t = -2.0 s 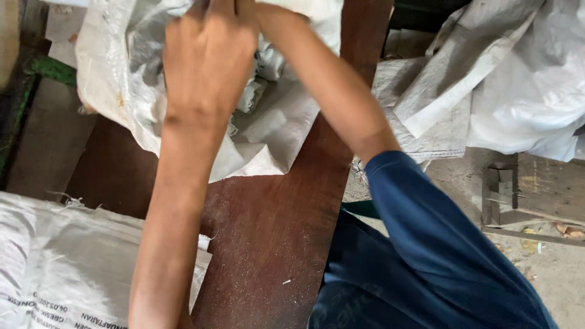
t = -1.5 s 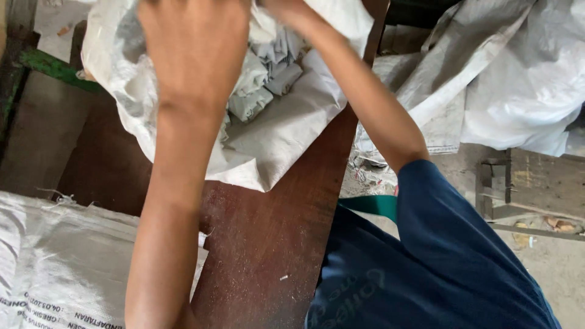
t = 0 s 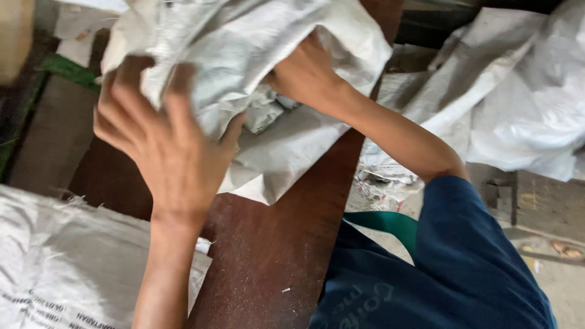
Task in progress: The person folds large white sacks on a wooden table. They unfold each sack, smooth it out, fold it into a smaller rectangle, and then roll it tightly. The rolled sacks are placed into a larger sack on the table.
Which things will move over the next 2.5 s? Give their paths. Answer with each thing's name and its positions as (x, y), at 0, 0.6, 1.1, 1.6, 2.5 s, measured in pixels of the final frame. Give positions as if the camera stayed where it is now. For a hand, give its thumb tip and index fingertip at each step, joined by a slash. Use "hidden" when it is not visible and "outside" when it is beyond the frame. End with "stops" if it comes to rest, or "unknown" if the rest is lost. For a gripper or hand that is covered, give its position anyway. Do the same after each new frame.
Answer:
large white sack filled with rolled sacks: (251, 82) (248, 91) (252, 90) (253, 97) (202, 138)
left hand: (234, 108)/(184, 74) (221, 153)/(145, 108) (196, 140)/(128, 96) (171, 120)/(121, 90) outside
right hand: (267, 71)/(259, 46) (269, 60)/(258, 35) (270, 59)/(261, 28) (263, 67)/(246, 40) (91, 261)/(50, 259)

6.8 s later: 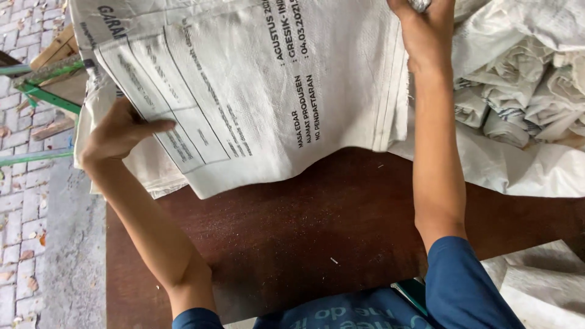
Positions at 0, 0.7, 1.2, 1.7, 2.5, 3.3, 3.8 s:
white sack with black printed table: (256, 82) (253, 86) (250, 90) (251, 84) (279, 102) (304, 113) (302, 119)
left hand: (169, 127)/(166, 110) (123, 76)/(67, 45) (237, 150)/(202, 71) (218, 112)/(214, 86) (215, 81)/(187, 41) (279, 212)/(294, 193) (276, 197)/(301, 183)

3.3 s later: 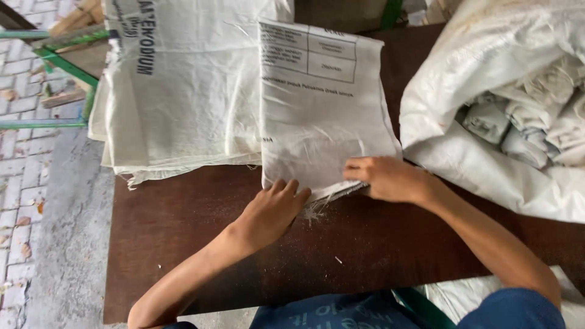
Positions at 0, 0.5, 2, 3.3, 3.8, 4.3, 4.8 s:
white sack with black printed table: (324, 110) (321, 115) (330, 113) (328, 109) (333, 97) stops
left hand: (291, 205)/(307, 188) (288, 190)/(315, 179) (313, 180)/(297, 162) (310, 152)/(298, 137) (313, 151)/(315, 112) (319, 139)/(311, 102) (305, 119)/(314, 95)
right hand: (371, 178)/(343, 179) (358, 197)/(347, 185) (339, 192)/(337, 166) (334, 166)/(343, 131) (337, 147)/(341, 124) (333, 134)/(342, 102) (331, 133)/(341, 102)

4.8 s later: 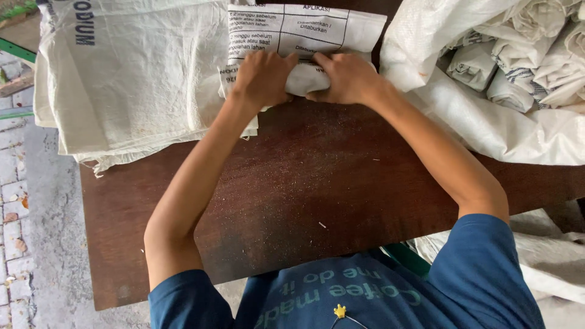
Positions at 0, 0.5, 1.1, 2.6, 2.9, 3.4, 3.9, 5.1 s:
white sack with black printed table: (306, 59) (304, 54) (302, 57) (307, 60) (307, 59) (321, 91) (314, 83) (307, 85)
left hand: (279, 90)/(287, 61) (291, 95)/(277, 55) (283, 86)/(278, 65) (293, 87)/(286, 69) (297, 96)/(301, 44) (299, 90)/(309, 66) (303, 108)/(313, 49) (301, 108)/(298, 74)
right hand: (309, 104)/(318, 67) (311, 91)/(319, 46) (303, 95)/(315, 48) (306, 95)/(317, 49) (309, 88)/(320, 52) (326, 111)/(330, 87) (328, 112)/(342, 64) (331, 113)/(343, 73)

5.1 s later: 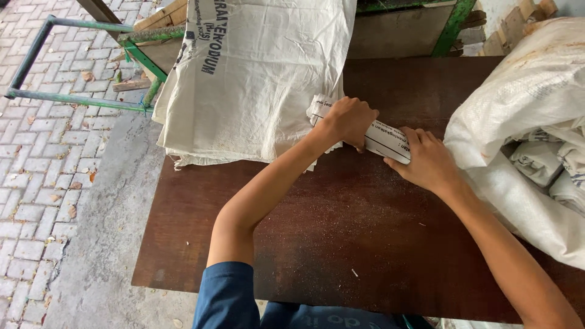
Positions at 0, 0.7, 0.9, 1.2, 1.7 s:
large white sack filled with rolled sacks: (530, 146) (530, 146) (530, 146) (530, 146) outside
white sack with black printed table: (370, 133) (400, 164) (437, 187) (523, 250) outside
left hand: (359, 151)/(365, 122) (389, 159)/(402, 147) (432, 191)/(452, 167) (562, 241)/(583, 201) (556, 83)/outside
right hand: (386, 162)/(406, 130) (428, 242)/(435, 192) (456, 268)/(477, 215) outside/(566, 290) (576, 320)/outside

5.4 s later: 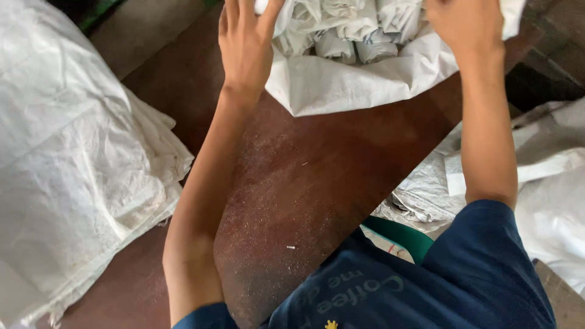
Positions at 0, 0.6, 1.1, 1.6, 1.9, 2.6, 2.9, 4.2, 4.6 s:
large white sack filled with rolled sacks: (375, 41) (260, 75) stops
white sack with blue GARAM lettering: (69, 155) (69, 155) (69, 155) (49, 169) (56, 170) (73, 157) (79, 150) (85, 138) (90, 138)
left hand: (250, 30)/outside (245, 56)/(203, 4) outside (14, 216)/outside (8, 214)/outside outside outside outside outside

